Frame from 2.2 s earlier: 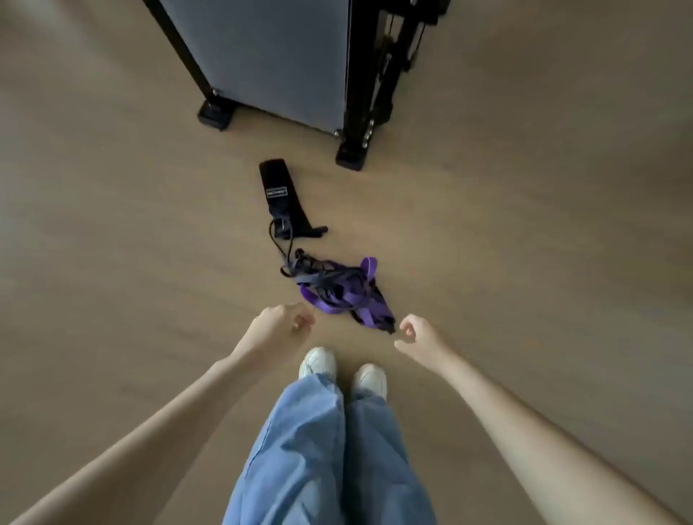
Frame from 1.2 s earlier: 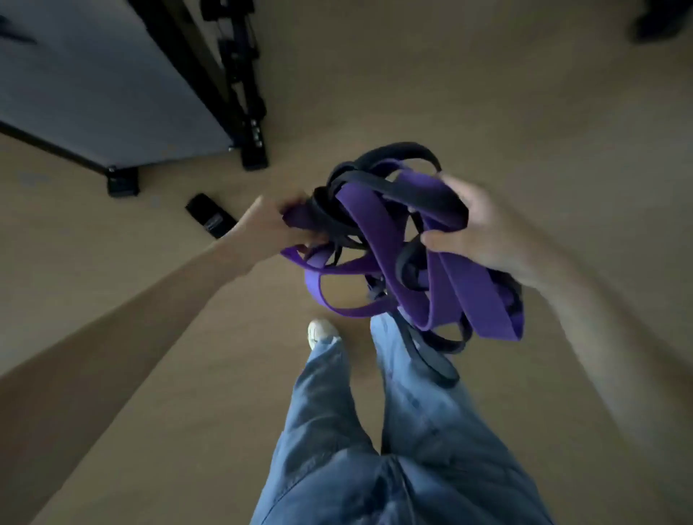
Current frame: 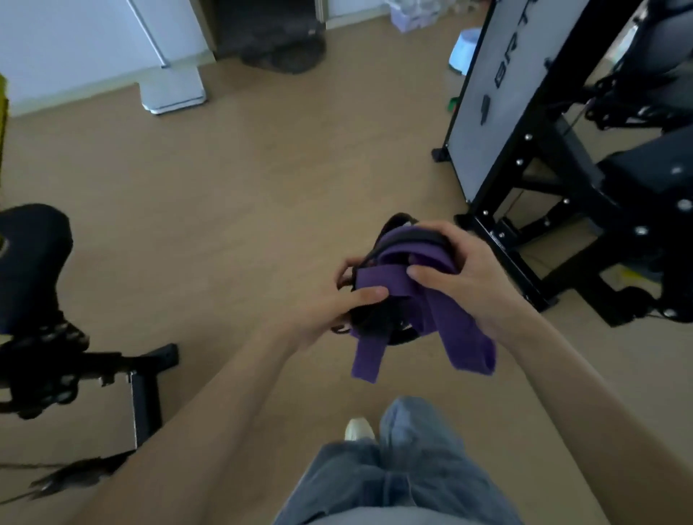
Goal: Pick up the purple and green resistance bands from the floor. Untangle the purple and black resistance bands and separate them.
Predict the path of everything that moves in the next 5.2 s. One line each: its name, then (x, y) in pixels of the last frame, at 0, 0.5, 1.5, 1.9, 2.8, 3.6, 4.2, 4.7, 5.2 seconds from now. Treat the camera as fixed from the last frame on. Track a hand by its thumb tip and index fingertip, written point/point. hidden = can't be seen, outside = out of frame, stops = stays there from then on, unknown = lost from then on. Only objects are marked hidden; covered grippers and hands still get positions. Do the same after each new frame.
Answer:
tangled purple and black resistance bands: (409, 290) (355, 72) outside outside (476, 59) outside outside outside outside
green and orange resistance bands: (453, 105) (453, 105) (453, 105) (453, 105) (493, 127) (480, 33) outside outside outside
left hand: (388, 296)/(376, 267) (350, 84)/(345, 59) outside outside (472, 58)/(469, 63) outside outside outside outside
right hand: (405, 273)/(405, 231) (395, 88)/(399, 82) outside outside (480, 89)/(492, 94) outside outside outside outside

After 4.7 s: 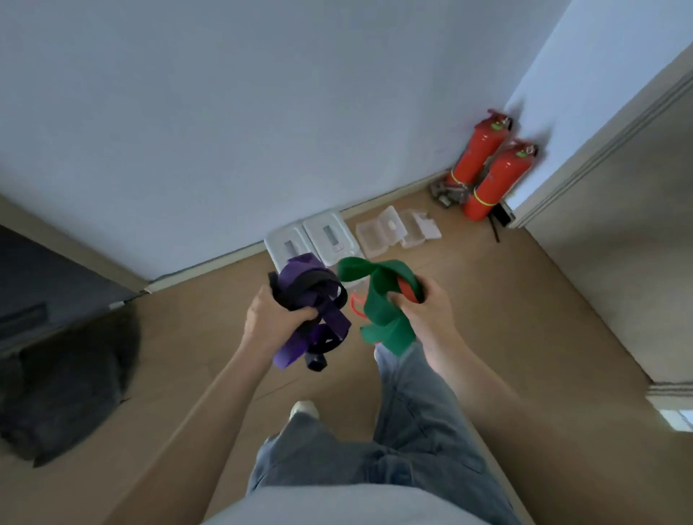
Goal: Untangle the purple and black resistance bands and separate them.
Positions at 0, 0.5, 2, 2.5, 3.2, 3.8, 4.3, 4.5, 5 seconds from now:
tangled purple and black resistance bands: (311, 306) (358, 288) (365, 324) (383, 318) (372, 322) (366, 313) (368, 319) (373, 313) (382, 310)
green and orange resistance bands: (382, 301) (419, 248) (408, 324) stops
left hand: (322, 310)/(290, 288) (361, 283)/(330, 283) (357, 314)/(354, 313) (375, 306)/(373, 303) (356, 293)/(350, 291) (358, 304)/(354, 302) (366, 294)/(365, 292) (363, 299)/(365, 297) (373, 304)/(357, 278)
right hand: (386, 294)/(396, 278) (427, 254)/(419, 238) (371, 307)/(369, 302) (385, 275)/(387, 281) (371, 295)/(372, 295) (379, 291)/(380, 283) (364, 312)/(360, 305) (376, 290)/(373, 288) (385, 304)/(380, 293)

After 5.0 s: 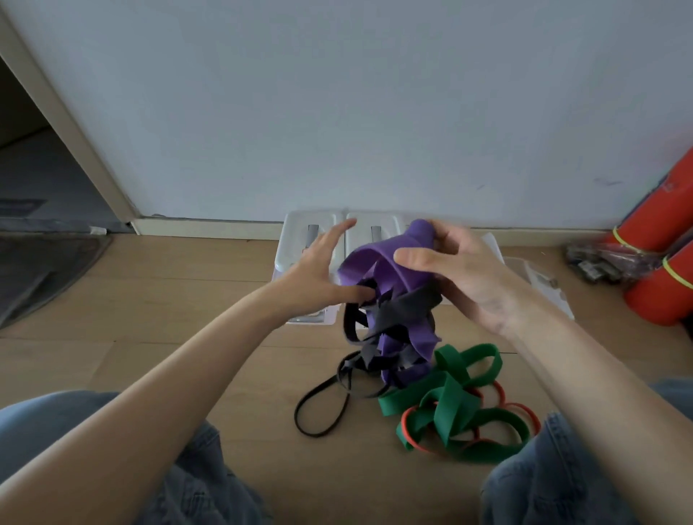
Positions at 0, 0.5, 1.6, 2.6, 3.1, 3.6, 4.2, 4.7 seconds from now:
tangled purple and black resistance bands: (390, 308) (347, 365) (353, 377) (351, 345) (380, 334) (358, 330) (407, 311) (329, 343)
left hand: (375, 290)/(362, 219) (364, 301)/(380, 285) (387, 317)/(380, 313) (375, 226)/(382, 249) (372, 305)/(363, 270) (360, 244)/(363, 234) (394, 301)/(401, 298) (364, 272)/(365, 282)
right hand: (396, 261)/(397, 242) (374, 350)/(358, 294) (371, 315)/(371, 291) (365, 297)/(371, 276) (440, 225)/(445, 215) (364, 323)/(356, 272) (438, 211)/(431, 213) (366, 322)/(348, 262)

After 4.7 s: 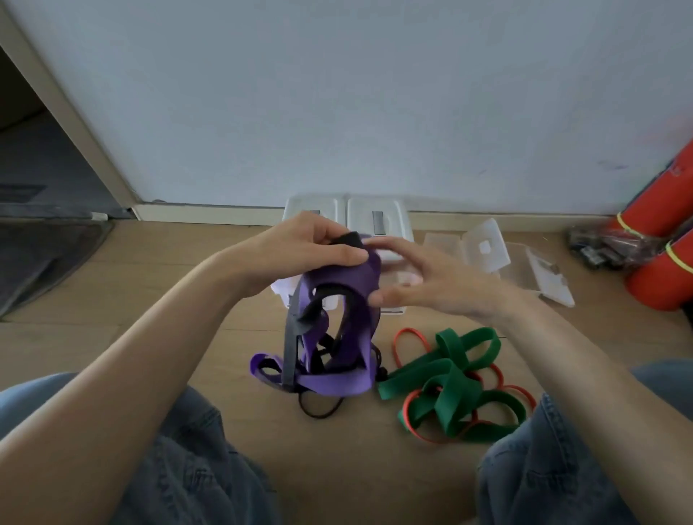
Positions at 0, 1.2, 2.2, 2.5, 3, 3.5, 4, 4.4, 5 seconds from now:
tangled purple and black resistance bands: (330, 325) (360, 359) (370, 332) (344, 335) (352, 358) (344, 324) (347, 357) (342, 362) (351, 357)
left hand: (365, 255)/(366, 265) (378, 288)/(372, 291) (379, 319)/(386, 307) (336, 212)/(338, 227) (382, 286)/(389, 248) (361, 218)/(361, 250) (375, 243)/(379, 267) (347, 271)/(359, 262) (290, 345)/(290, 309)
right hand: (367, 303)/(349, 245) (471, 162)/(468, 172) (430, 167)/(444, 194) (423, 250)/(407, 254) (379, 232)/(382, 203) (440, 190)/(450, 192) (378, 294)/(385, 229) (364, 277)/(372, 252) (394, 218)/(407, 223)

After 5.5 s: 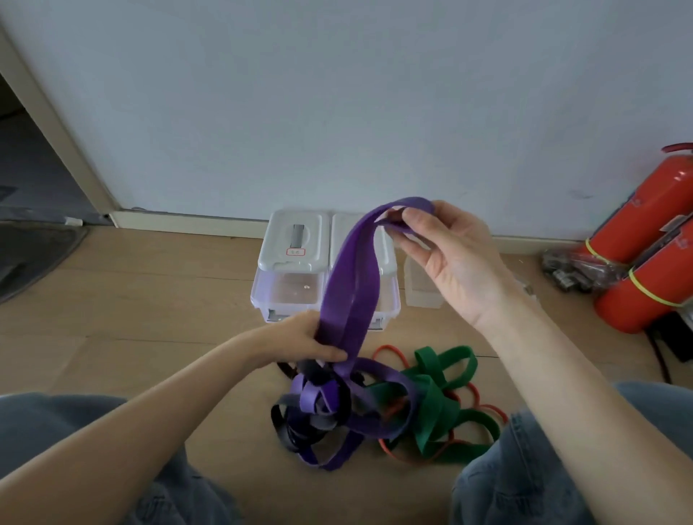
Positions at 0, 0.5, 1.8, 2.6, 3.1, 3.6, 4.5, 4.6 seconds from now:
tangled purple and black resistance bands: (338, 373) (322, 370) (322, 311) (336, 381) (338, 335) (329, 343) stops
left hand: (349, 355)/(350, 347) (359, 334)/(363, 319) (329, 261)/(330, 233) (344, 353)/(355, 344) (335, 251)/(338, 267) (332, 227)/(335, 248) (314, 289)/(318, 289) (327, 290)/(329, 289)
right hand: (407, 214)/(402, 208) (349, 368)/(337, 310) (393, 328)/(384, 300) (382, 251)/(381, 254) (406, 325)/(410, 338) (344, 348)/(336, 283) (350, 293)/(364, 291) (320, 325)/(343, 306)

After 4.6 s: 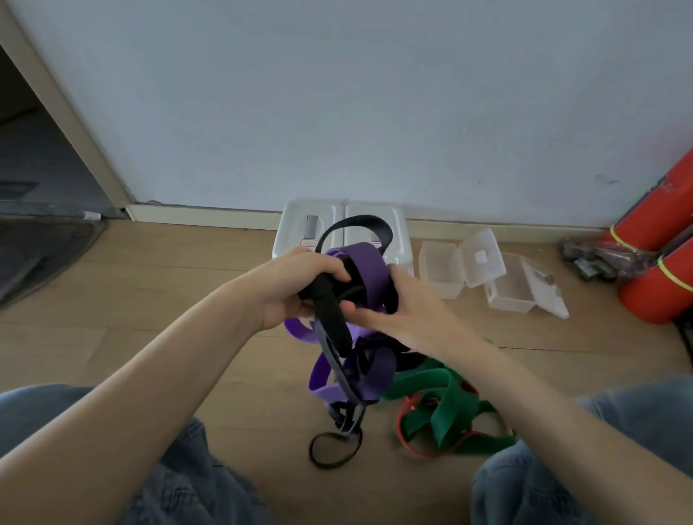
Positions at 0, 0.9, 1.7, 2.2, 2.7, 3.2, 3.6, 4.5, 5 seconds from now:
tangled purple and black resistance bands: (349, 330) (363, 338) (362, 384) (360, 377) (350, 386) (350, 385) (352, 382) (355, 384) (350, 372)
left hand: (345, 280)/(348, 279) (321, 286)/(304, 301) (378, 260)/(393, 261) (315, 188)/(320, 212) (357, 314)/(350, 306) (349, 314)/(343, 307) (320, 193)/(318, 204) (377, 276)/(382, 269) (327, 270)/(328, 261)
right hand: (340, 315)/(362, 296) (429, 250)/(438, 240) (393, 276)/(374, 266) (411, 278)/(407, 283) (372, 303)/(378, 277) (387, 269)/(385, 265) (397, 307)/(405, 251) (368, 312)/(364, 274) (422, 241)/(422, 232)

